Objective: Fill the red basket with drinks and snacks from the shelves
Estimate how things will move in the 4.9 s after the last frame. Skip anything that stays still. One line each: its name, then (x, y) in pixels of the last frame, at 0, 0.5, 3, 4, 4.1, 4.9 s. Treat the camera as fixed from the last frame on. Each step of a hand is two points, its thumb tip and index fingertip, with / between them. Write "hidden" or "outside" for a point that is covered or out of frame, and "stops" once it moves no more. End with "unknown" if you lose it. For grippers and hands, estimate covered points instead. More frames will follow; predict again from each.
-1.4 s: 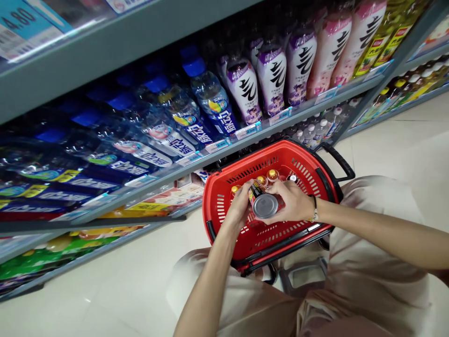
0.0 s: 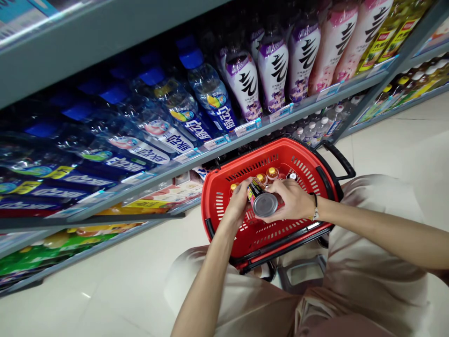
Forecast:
black and yellow drink can: (262, 200) (262, 200) (258, 189) (245, 187) (245, 188) (246, 191)
left hand: (256, 177)/(256, 182) (255, 176)/(257, 183) (268, 195)/(255, 176) (227, 170)/(228, 178) (227, 170)/(229, 175) (223, 174)/(227, 189)
right hand: (258, 216)/(267, 196) (259, 216)/(267, 196) (260, 203)/(260, 188) (249, 203)/(251, 193) (248, 205)/(250, 195) (255, 198)/(253, 201)

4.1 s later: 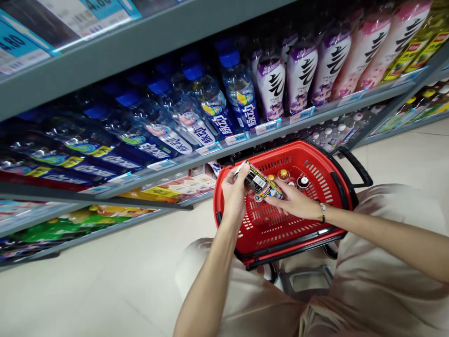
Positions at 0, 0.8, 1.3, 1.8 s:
black and yellow drink can: (262, 183) (265, 185) (268, 186) (271, 187)
left hand: (249, 163)/(247, 170) (247, 166)/(246, 181) (249, 166)/(249, 176) (251, 168)/(253, 173)
right hand: (264, 200)/(265, 191) (273, 192)/(268, 196) (277, 183)/(271, 202) (277, 179)/(270, 203)

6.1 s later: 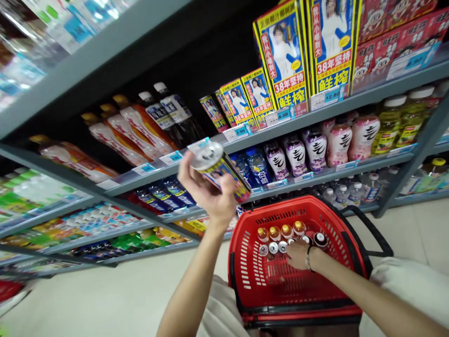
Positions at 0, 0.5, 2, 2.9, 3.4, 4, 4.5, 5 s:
black and yellow drink can: (221, 172) (259, 226) (277, 236) (280, 247) (284, 244) (286, 245) (285, 244) (284, 248)
left hand: (232, 173)/(192, 150) (258, 213)/(257, 215) (275, 219)/(276, 228) (278, 224)/(278, 233) (276, 226)/(284, 237) (274, 224)/(279, 234) (275, 224)/(281, 236) (279, 227)/(279, 236)
right hand: (287, 258)/(287, 258) (260, 250)/(266, 253) (274, 248)/(266, 221) (272, 255)/(267, 232) (273, 253)/(269, 232) (273, 254)/(266, 232) (272, 257)/(267, 231) (270, 260)/(267, 238)

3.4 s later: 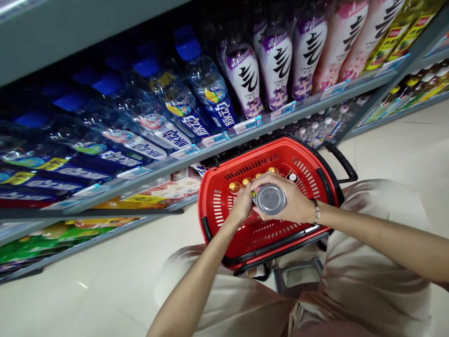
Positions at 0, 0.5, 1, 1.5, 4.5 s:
right hand: (258, 212)/(251, 191) (258, 214)/(247, 191) (258, 217)/(248, 191) (257, 222)/(250, 199) (258, 226)/(254, 206)

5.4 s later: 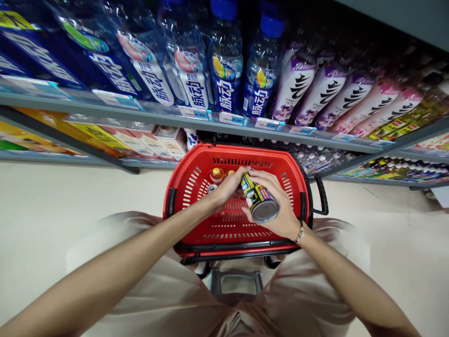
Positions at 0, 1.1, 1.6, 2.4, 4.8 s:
black and yellow drink can: (258, 198) (257, 174) (251, 189) (249, 176) (283, 212)
left hand: (254, 167)/(247, 181) (259, 168)/(245, 173) (247, 170)/(245, 188) (246, 159)/(237, 178) (282, 184)/(281, 179)
right hand: (242, 213)/(247, 181) (259, 187)/(266, 173) (248, 205)/(251, 179) (253, 196)/(260, 174) unknown

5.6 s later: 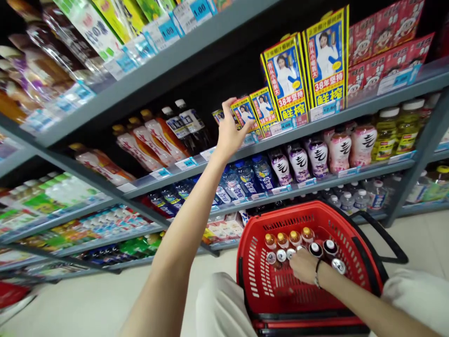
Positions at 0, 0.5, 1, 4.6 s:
small yellow coconut drink carton: (246, 118) (251, 152) (257, 188) (289, 234)
right hand: (295, 267)/(296, 270) (297, 255)/(297, 259) (295, 218)/(283, 227) (291, 222)/(280, 228)

